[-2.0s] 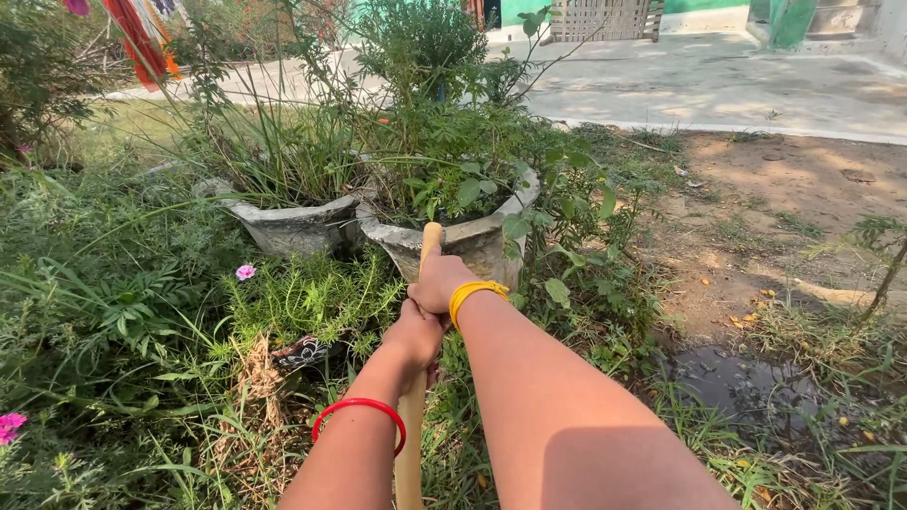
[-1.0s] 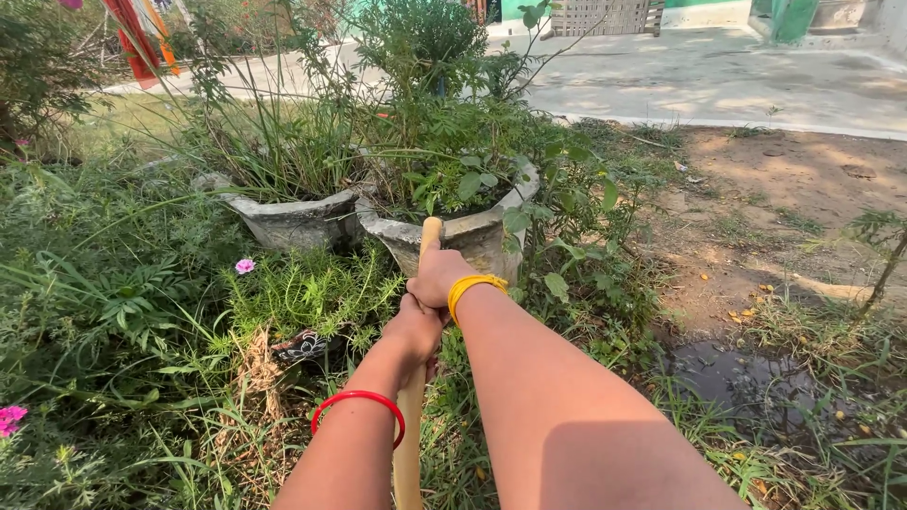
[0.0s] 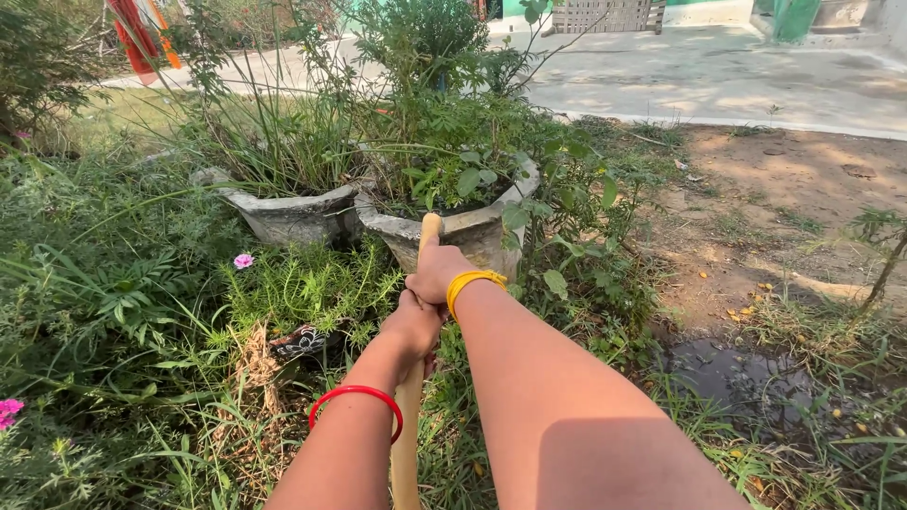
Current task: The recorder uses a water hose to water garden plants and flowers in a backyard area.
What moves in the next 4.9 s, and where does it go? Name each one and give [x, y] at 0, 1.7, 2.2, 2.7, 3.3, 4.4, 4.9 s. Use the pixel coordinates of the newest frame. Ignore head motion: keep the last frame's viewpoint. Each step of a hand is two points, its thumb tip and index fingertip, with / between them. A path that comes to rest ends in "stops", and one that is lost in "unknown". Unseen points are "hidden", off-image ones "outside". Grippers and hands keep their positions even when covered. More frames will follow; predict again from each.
tan garden hose: [408, 394] [220, 319] [277, 297] [346, 305] [380, 328] [362, 279] [367, 281]
left hand: [444, 296]/[423, 299] [227, 214]/[225, 233] [292, 217]/[300, 213] [330, 256]/[326, 241] [340, 255]/[327, 239] [340, 212]/[350, 230] [347, 221]/[355, 238]

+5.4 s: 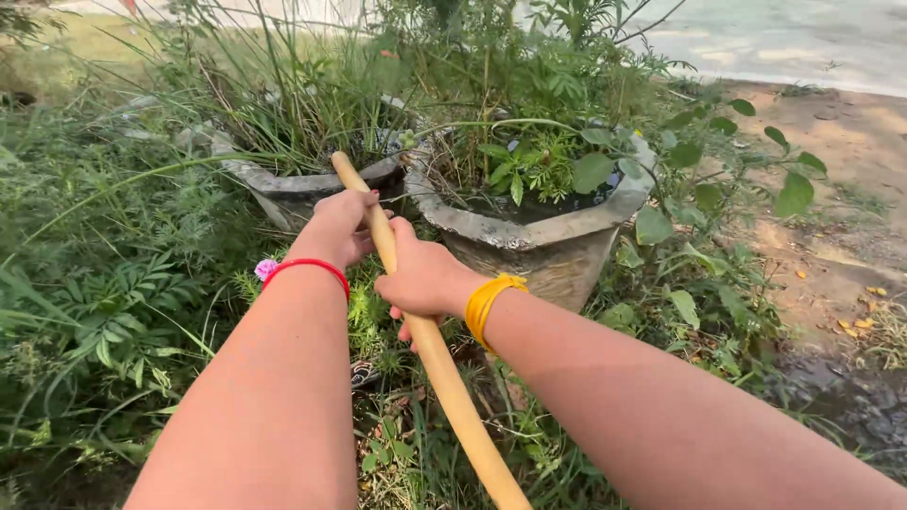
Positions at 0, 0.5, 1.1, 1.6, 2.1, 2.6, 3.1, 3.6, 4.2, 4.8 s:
tan garden hose: [424, 333] [429, 354] [441, 354] [410, 364] [411, 362] [419, 365] [408, 352] [401, 338] stops
left hand: [374, 199]/[375, 203] [391, 209]/[380, 201] [377, 201]/[378, 198] [362, 202]/[364, 200] [363, 207]/[360, 200] [377, 221]/[376, 215] [394, 220]/[397, 215] [390, 210]/[390, 211] [394, 221]/[390, 211] [394, 228]/[390, 211]
right hand: [382, 288]/[388, 231] [396, 283]/[409, 216] [403, 309]/[412, 232] [378, 321]/[397, 230] [376, 321]/[394, 243] [382, 335]/[403, 245] [413, 310]/[429, 251] [452, 245]/[462, 197] [413, 277]/[411, 230] [404, 321]/[412, 242]

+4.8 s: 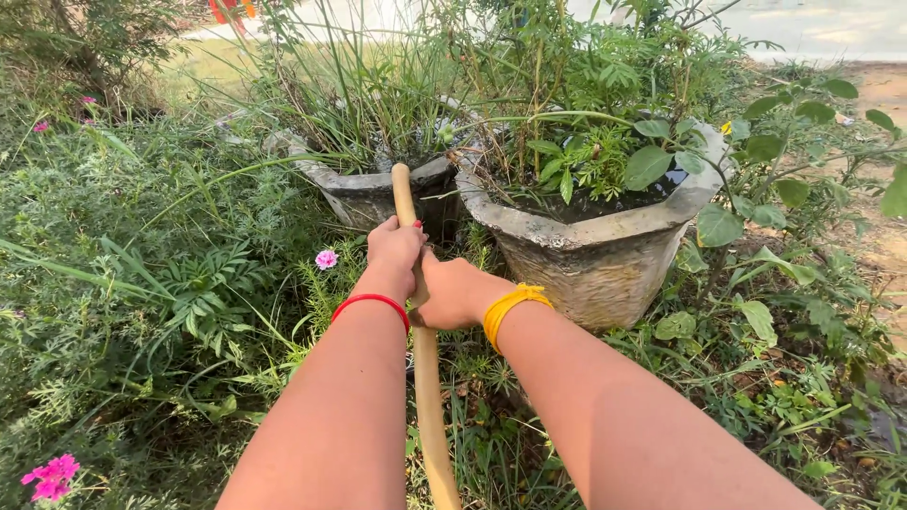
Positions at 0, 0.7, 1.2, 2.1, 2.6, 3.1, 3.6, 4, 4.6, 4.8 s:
tan garden hose: [424, 340] [432, 342] [424, 337] [434, 359] [435, 356] [437, 347] stops
left hand: [421, 234]/[419, 218] [412, 226]/[403, 221] [409, 227]/[402, 221] [416, 231]/[388, 211] [419, 230]/[391, 211] stops
right hand: [416, 319]/[431, 247] [412, 312]/[421, 272] [417, 316]/[418, 268] [426, 327]/[425, 296] [418, 319]/[430, 279] [434, 309]/[426, 242] [439, 309]/[437, 285] [438, 310]/[433, 281] [439, 322]/[435, 281] [439, 323]/[436, 279]

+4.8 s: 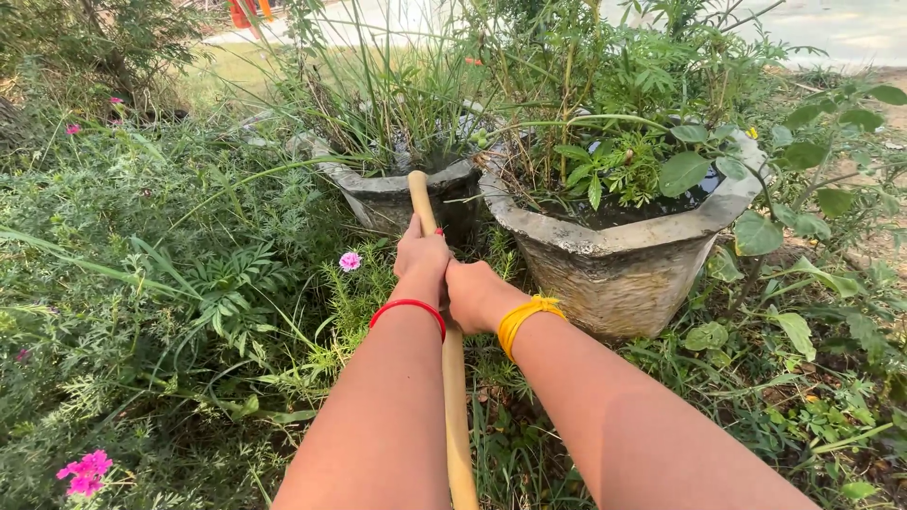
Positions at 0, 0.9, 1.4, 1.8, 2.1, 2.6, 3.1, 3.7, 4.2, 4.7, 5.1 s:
tan garden hose: [452, 344] [463, 342] [411, 360] [359, 405] [351, 376] [333, 405] [256, 494] [290, 444] [231, 382] [230, 388] [242, 385]
left hand: [439, 235]/[412, 214] [429, 213]/[403, 194] [311, 219]/[272, 192] [217, 345]/[231, 335] [230, 378]/[232, 356] [257, 441]/[195, 402] [169, 459]/[122, 443] [151, 437]/[120, 404] [231, 404]/[196, 365] [238, 420]/[179, 378] [218, 413]/[198, 379]
right hand: [454, 323]/[452, 279] [438, 304]/[446, 240] [343, 310]/[343, 237] [236, 413]/[205, 374] [266, 430]/[244, 398] [271, 454]/[261, 406] [102, 485]/[180, 465] [167, 446]/[216, 447] [208, 388]/[228, 374] [213, 395]/[241, 382] [231, 407]/[246, 377]

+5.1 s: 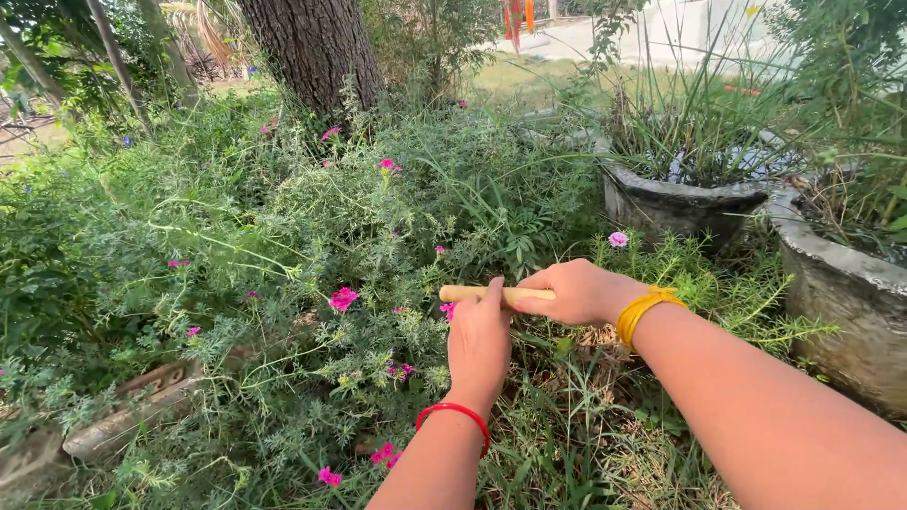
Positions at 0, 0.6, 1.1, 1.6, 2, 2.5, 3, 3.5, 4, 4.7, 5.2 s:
tan garden hose: [524, 296] [531, 300] [619, 304] [611, 303] [598, 302] [609, 314] [570, 311] [566, 306] [581, 309] [600, 300] [614, 283]
left hand: [507, 308]/[497, 281] [501, 313]/[509, 285] [500, 312]/[511, 279] [498, 310]/[509, 278] [505, 310]/[515, 277] [514, 320]/[524, 294] [545, 322]/[543, 309] [539, 316]/[536, 303] [560, 318]/[561, 296] [570, 309]/[584, 286] [576, 316]/[602, 262]
right hand: [520, 307]/[520, 294] [533, 322]/[553, 302] [540, 317]/[554, 298] [536, 316]/[553, 295] [525, 313]/[547, 295] [537, 327]/[556, 307] [566, 337]/[590, 321] [562, 328]/[587, 313] [582, 326]/[595, 315] [597, 318]/[612, 305] [603, 297]/[626, 288]

